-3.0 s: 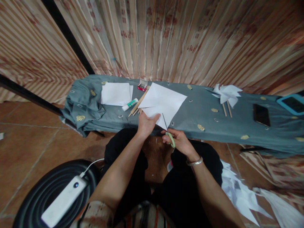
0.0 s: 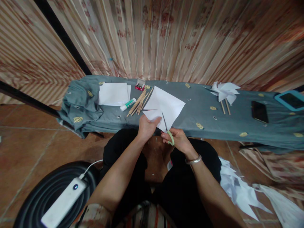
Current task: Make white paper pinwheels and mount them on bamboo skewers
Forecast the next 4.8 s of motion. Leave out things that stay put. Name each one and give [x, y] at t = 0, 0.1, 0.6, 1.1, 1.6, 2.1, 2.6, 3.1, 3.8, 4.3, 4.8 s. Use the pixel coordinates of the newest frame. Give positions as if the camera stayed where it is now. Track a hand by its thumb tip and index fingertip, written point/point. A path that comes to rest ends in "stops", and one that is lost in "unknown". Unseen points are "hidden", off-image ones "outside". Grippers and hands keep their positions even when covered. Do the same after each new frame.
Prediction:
white paper square with diagonal slits: [163, 108] [163, 107] [155, 108] [171, 129] [180, 115] [169, 114] [152, 101] [151, 101] stops
scissors with light green handles: [167, 130] [167, 130] [188, 126] [190, 120] [203, 119] [192, 120] [163, 137] [160, 136] stops
left hand: [160, 117]/[159, 113] [160, 117]/[157, 112] [152, 117]/[149, 113] [158, 129]/[162, 124] [166, 120]/[161, 116] [162, 114]/[161, 114] [145, 103]/[142, 100] [144, 104]/[143, 101] [144, 104]/[142, 101] stops
right hand: [160, 135]/[162, 138] [160, 136]/[160, 137] [181, 128]/[178, 128] [177, 127]/[178, 123] [190, 117]/[191, 116] [179, 119]/[181, 120] [157, 143]/[155, 138] [154, 141]/[152, 138] stops

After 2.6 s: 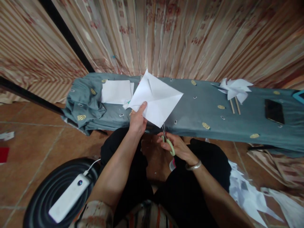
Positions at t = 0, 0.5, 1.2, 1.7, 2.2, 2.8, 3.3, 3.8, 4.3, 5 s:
white paper square with diagonal slits: [155, 99] [154, 99] [154, 99] [153, 100] [153, 101] [156, 99] [158, 97] [158, 96] [159, 98] [162, 99]
left hand: [147, 101]/[145, 98] [147, 102]/[146, 99] [146, 102]/[144, 99] [145, 102]/[143, 98] [144, 102]/[143, 99] [148, 99]/[145, 96] [150, 96]/[148, 95] [149, 96]/[148, 95] [151, 97]/[149, 94] [154, 99]/[150, 94]
right hand: [160, 144]/[158, 137] [157, 141]/[155, 137] [156, 140]/[155, 137] [155, 140]/[155, 137] [156, 141]/[156, 137] [156, 140]/[157, 136] [157, 141]/[159, 134] [158, 139]/[159, 134] stops

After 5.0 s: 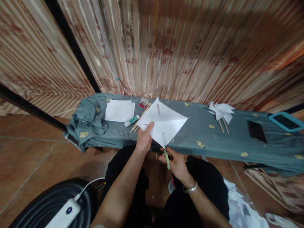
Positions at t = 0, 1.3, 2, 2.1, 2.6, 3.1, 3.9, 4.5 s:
white paper square with diagonal slits: [162, 121] [166, 125] [166, 125] [166, 125] [166, 126] [156, 121] [174, 143] [175, 135]
scissors with light green handles: [166, 150] [168, 149] [168, 148] [168, 148] [169, 148] [170, 155] [197, 145] [195, 142]
left hand: [156, 121]/[152, 116] [160, 125]/[157, 122] [160, 126]/[158, 124] [160, 126]/[158, 124] [161, 126]/[158, 125] [151, 122]/[148, 120] [166, 135]/[165, 137] [176, 141]/[173, 138]
right hand: [158, 156]/[160, 153] [160, 154]/[163, 155] [161, 153]/[167, 157] [161, 153]/[167, 157] [161, 152]/[167, 157] [165, 159]/[167, 159] [185, 148]/[187, 143] [182, 143]/[187, 140]

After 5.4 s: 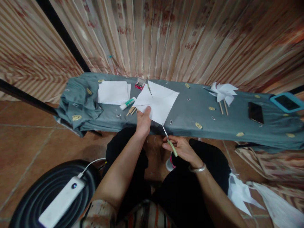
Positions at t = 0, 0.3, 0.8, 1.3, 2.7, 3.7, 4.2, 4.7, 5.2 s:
white paper square with diagonal slits: [157, 102] [160, 104] [160, 104] [161, 104] [159, 102] [161, 103] [162, 104] [163, 105] [164, 107]
scissors with light green handles: [169, 139] [169, 137] [169, 137] [168, 136] [168, 135] [168, 134] stops
left hand: [150, 106]/[149, 101] [155, 108]/[154, 104] [155, 108]/[155, 106] [156, 108]/[155, 105] [154, 107]/[152, 103] [156, 107]/[154, 107] [157, 109]/[155, 107] [158, 109]/[156, 109] [159, 110]/[157, 110]
right hand: [162, 145]/[163, 145] [163, 142]/[162, 143] [163, 141]/[161, 143] [162, 141]/[161, 143] [161, 142]/[161, 140] [161, 141]/[162, 139] stops

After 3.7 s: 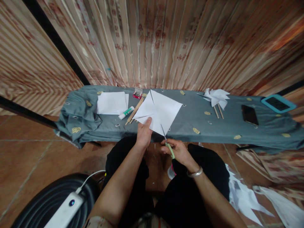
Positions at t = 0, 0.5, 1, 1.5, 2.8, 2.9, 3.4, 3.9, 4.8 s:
white paper square with diagonal slits: [158, 111] [159, 113] [160, 114] [161, 116] [163, 116] [163, 116] [163, 116] [152, 112] [156, 121]
scissors with light green handles: [167, 141] [167, 141] [168, 140] [168, 140] [169, 140] [169, 140] [169, 139] [169, 146] [183, 111]
left hand: [153, 116]/[151, 116] [154, 117]/[152, 116] [155, 118]/[154, 118] [157, 119]/[154, 119] [160, 121]/[158, 120] [159, 121]/[157, 120] [158, 121]/[155, 121] [146, 118]/[143, 117] [154, 121]/[153, 123]
right hand: [160, 149]/[161, 147] [160, 148]/[160, 146] [160, 148]/[161, 146] [160, 147]/[161, 145] [161, 145]/[163, 146] [161, 145]/[163, 146] [161, 145]/[162, 145] [163, 154]/[165, 152] [185, 114]/[187, 114]

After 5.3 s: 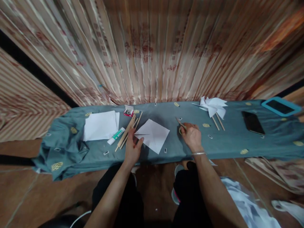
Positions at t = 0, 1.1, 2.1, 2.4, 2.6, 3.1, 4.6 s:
left hand: [145, 137]/[138, 127] [155, 142]/[155, 133] [155, 143]/[155, 132] [156, 143]/[155, 133] [155, 143]/[155, 133] [155, 143]/[156, 133] [120, 137]/[121, 131]
right hand: [181, 127]/[181, 126] [156, 130]/[152, 126] [152, 126]/[148, 124] [151, 126]/[148, 126] [151, 125]/[148, 124] [150, 123]/[148, 120] [161, 131]/[161, 123]

